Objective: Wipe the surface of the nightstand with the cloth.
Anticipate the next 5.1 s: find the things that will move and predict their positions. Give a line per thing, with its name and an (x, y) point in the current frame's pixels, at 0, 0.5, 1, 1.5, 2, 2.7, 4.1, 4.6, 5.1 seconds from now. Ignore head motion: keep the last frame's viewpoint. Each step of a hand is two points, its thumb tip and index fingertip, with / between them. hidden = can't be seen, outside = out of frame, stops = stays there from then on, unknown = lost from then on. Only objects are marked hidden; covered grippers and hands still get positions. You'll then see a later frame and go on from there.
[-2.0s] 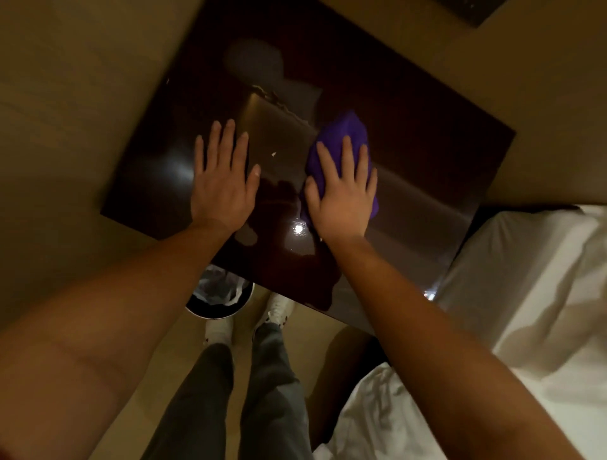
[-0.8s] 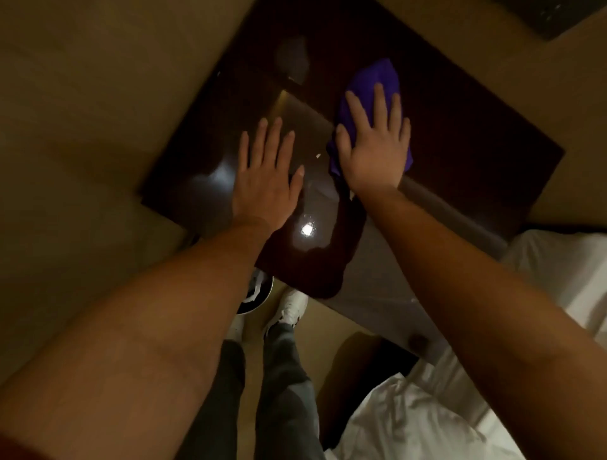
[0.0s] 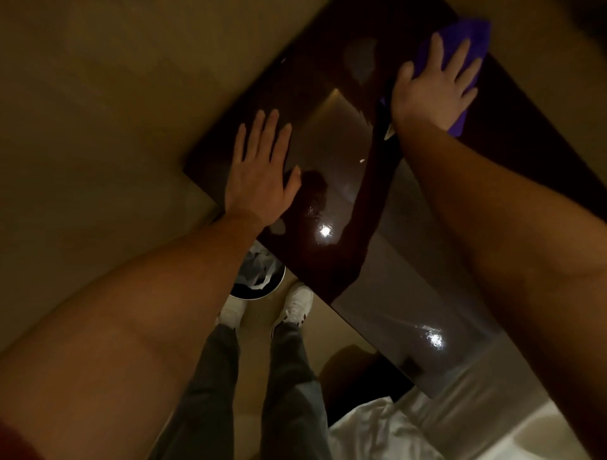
purple cloth: (448, 74) (356, 98) (447, 117) (364, 52) (349, 176) (495, 271) (345, 234) (268, 226) (247, 290)
left hand: (295, 165)/(279, 123) (294, 167)/(277, 124) (290, 161)/(272, 119) (288, 163)/(272, 123) (282, 169)/(271, 129) (346, 238)/(342, 200) (235, 196)/(231, 169) (223, 164)/(224, 152) (243, 178)/(243, 158)
right hand: (412, 66)/(442, 37) (320, 119)/(327, 84) (417, 118)/(439, 90) (328, 61)/(345, 26) (313, 190)/(330, 154) (469, 259)/(499, 239) (310, 235)/(333, 205) (241, 249)/(241, 215) (231, 299)/(222, 274)

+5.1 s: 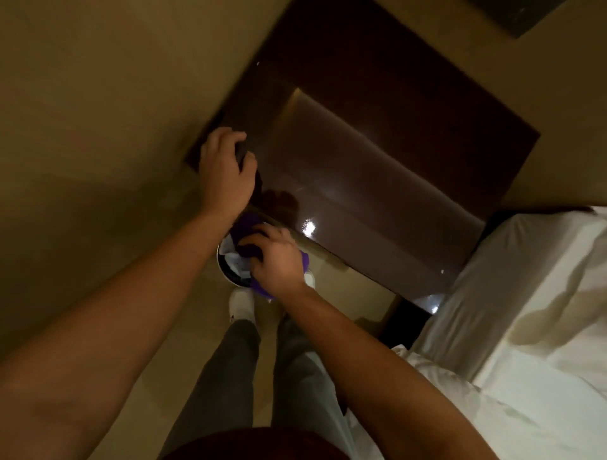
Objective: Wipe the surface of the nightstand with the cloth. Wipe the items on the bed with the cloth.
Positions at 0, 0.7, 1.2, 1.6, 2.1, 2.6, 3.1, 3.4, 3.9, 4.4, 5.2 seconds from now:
purple cloth: (266, 250) (353, 178) (384, 187) (402, 247) (452, 380) outside outside outside outside outside outside
left hand: (248, 154)/(243, 140) (363, 161)/(352, 159) (384, 172)/(382, 140) (431, 218)/(427, 193) (498, 372)/(481, 350) outside outside outside outside outside outside
right hand: (255, 260)/(242, 242) (349, 190)/(361, 137) (418, 181)/(412, 171) (415, 233)/(420, 208) (499, 361)/(473, 346) outside outside outside outside outside outside

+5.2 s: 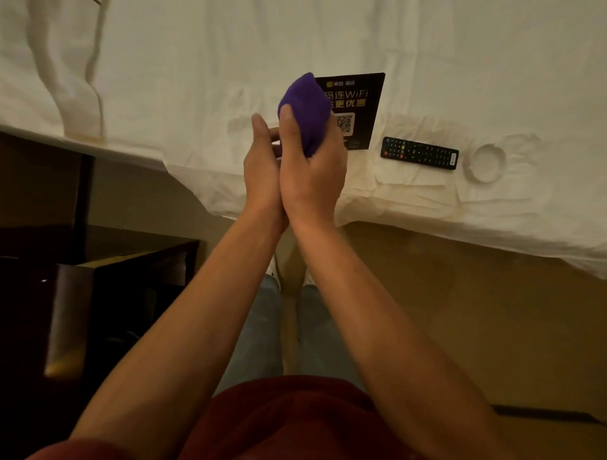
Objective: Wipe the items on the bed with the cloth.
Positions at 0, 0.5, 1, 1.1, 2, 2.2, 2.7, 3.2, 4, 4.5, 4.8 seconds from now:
purple cloth: (306, 119) (318, 165) (327, 150) (328, 146) (300, 193) (328, 174) (304, 201) (322, 134) (334, 178) (326, 154) (298, 205)
small clear acrylic block with black card: (279, 144) (296, 152) (315, 117) (312, 118) (286, 130) (287, 147) (276, 142) (287, 160) (276, 174) (300, 177) (273, 150)
left hand: (260, 122)/(301, 142) (267, 82)/(291, 106) (325, 116)/(320, 89) (325, 114)/(313, 84) (283, 125)/(290, 120) (285, 136)/(288, 127) (284, 135)/(277, 117) (297, 145)/(290, 133) (260, 143)/(277, 146) (286, 131)/(320, 147) (251, 122)/(288, 124)
right hand: (287, 109)/(303, 108) (307, 134)/(306, 137) (341, 109)/(318, 113) (348, 107)/(319, 107) (293, 175)/(303, 157) (331, 153)/(338, 139) (305, 174)/(299, 165) (316, 116)/(328, 102) (328, 160)/(340, 143) (322, 146)/(339, 130) (292, 186)/(301, 173)

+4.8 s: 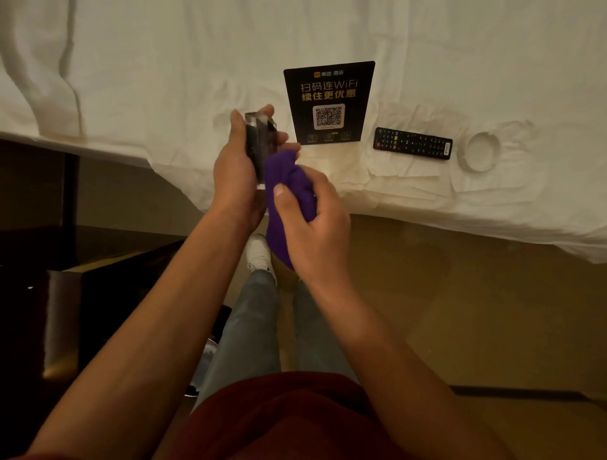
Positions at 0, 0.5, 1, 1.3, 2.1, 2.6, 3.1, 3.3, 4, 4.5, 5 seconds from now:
purple cloth: (288, 205) (324, 144) (289, 230) (297, 225) (336, 193) (339, 197) (355, 200) (382, 189) (348, 193) (378, 117) (332, 216)
small clear acrylic block with black card: (261, 148) (282, 168) (256, 189) (245, 182) (258, 129) (258, 135) (251, 135) stops
black WiFi QR code sign: (329, 103) (329, 103) (329, 103) (329, 103) (329, 103) (329, 103) (354, 100) (358, 83) (367, 150) (381, 184) (368, 144)
left hand: (237, 118)/(276, 119) (275, 121)/(287, 138) (249, 151)/(248, 166) (230, 145)/(252, 163) (268, 131)/(270, 115) (265, 141)/(268, 126) (320, 103)/(330, 98) (323, 73)/(331, 91) (302, 119)/(357, 133) (326, 137)/(369, 151) (306, 107)/(346, 126)
right hand: (282, 186)/(291, 171) (318, 115)/(325, 101) (278, 211)/(285, 197) (286, 204)/(284, 193) (338, 167)/(338, 160) (338, 173)/(341, 163) (358, 174)/(360, 164) (389, 161)/(394, 150) (323, 190)/(340, 160) (371, 104)/(389, 81) (321, 214)/(332, 187)

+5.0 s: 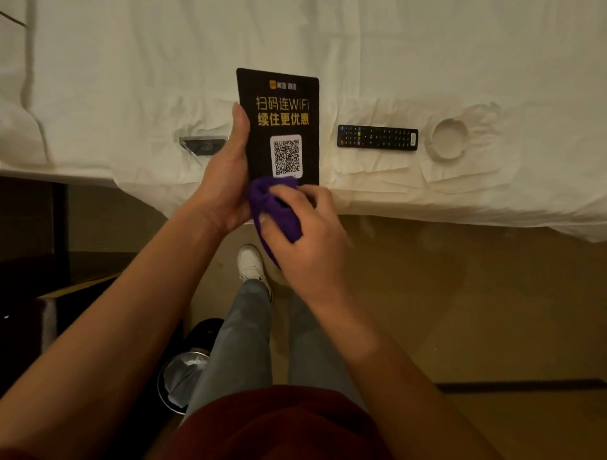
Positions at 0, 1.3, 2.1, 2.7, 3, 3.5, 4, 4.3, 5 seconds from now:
purple cloth: (279, 216) (335, 117) (359, 208) (368, 162) (314, 192) (374, 175) (324, 217) (326, 237) (354, 211)
black WiFi QR code sign: (282, 138) (302, 166) (267, 143) (284, 167) (266, 158) (278, 166) (293, 191) (299, 194) (285, 167)
left hand: (238, 110)/(288, 125) (300, 130)/(340, 137) (250, 116)/(286, 125) (284, 173)/(286, 167) (268, 170)/(266, 166) (272, 173)/(276, 163) (287, 214)/(280, 213) (297, 220)/(296, 214) (253, 152)/(258, 165)
right hand: (266, 216)/(276, 188) (323, 104)/(348, 78) (339, 185)/(335, 172) (364, 147)/(381, 129) (305, 171)/(321, 146) (371, 145)/(384, 132) (316, 191)/(308, 188) (297, 188)/(300, 214) (310, 177)/(321, 190)

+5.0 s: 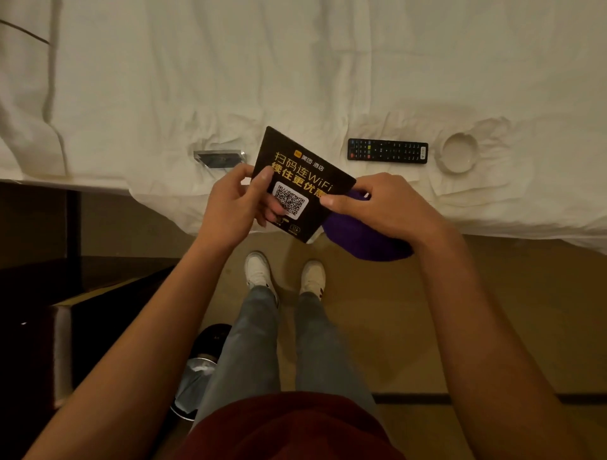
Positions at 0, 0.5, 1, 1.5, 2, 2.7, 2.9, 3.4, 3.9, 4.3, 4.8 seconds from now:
purple cloth: (365, 230) (334, 225) (329, 206) (326, 204) (330, 209) (353, 224) (376, 226) (440, 218) (478, 209) (474, 209) (476, 135)
black WiFi QR code sign: (298, 185) (283, 155) (293, 140) (289, 150) (284, 140) stops
black remote control: (387, 151) (387, 151) (387, 151) (387, 151) (387, 151) (387, 151) (387, 151) (387, 151) (386, 153) (384, 152) (403, 159)
left hand: (267, 170)/(271, 182) (245, 155)/(274, 158) (264, 146)/(281, 149) (275, 160)/(275, 151) (274, 169)/(259, 155) (278, 190)/(279, 185) (306, 186)/(310, 177) (389, 160)/(390, 149) (392, 163)/(401, 139) (388, 159)/(396, 134) (412, 151)/(414, 155)
right hand: (322, 195)/(333, 208) (321, 180)/(321, 154) (314, 162)/(325, 136) (312, 160)/(328, 134) (321, 164)/(340, 143) (350, 180)/(361, 169) (380, 181)/(379, 177) (452, 176)/(443, 176) (484, 170)/(473, 168) (479, 170)/(470, 167) (507, 105)/(500, 88)

